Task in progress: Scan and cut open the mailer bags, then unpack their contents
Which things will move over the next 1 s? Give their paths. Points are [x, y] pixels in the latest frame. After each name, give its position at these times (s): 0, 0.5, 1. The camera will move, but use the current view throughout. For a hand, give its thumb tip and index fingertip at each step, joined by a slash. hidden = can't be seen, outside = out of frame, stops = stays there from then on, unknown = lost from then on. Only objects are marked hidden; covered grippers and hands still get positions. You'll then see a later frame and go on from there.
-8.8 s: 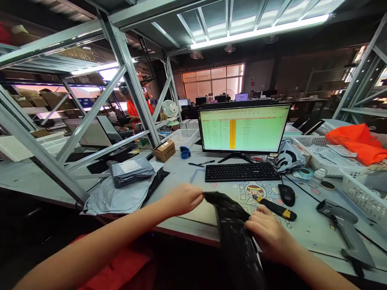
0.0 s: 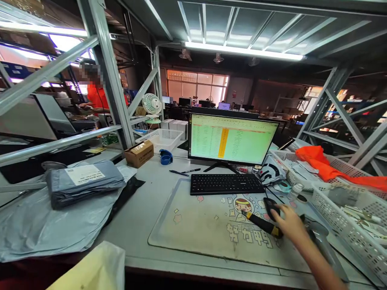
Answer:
yellow and white soft pouch: hidden [186, 269] [229, 250]
right hand: [263, 211]/[260, 212] [199, 279]/[192, 263] [244, 221]/[242, 225]

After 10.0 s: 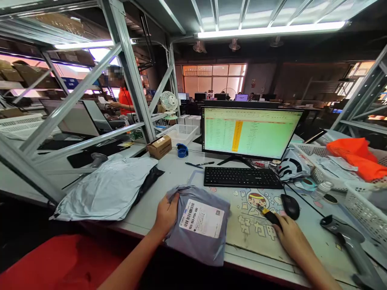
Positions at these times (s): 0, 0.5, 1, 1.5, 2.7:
small blue-grey mailer bag: [198, 223] [218, 231] [221, 228] [221, 246] [221, 262]
black and yellow utility knife: [270, 216] [279, 252] [259, 256] [254, 241] [290, 234]
left hand: [179, 195]/[180, 197] [206, 271]/[214, 273] [218, 230]/[219, 234] [215, 253]/[215, 259] [199, 237]/[185, 245]
right hand: [277, 224]/[275, 215] [281, 260]/[271, 238] [265, 260]/[254, 243] [262, 244]/[251, 228] [263, 277]/outside

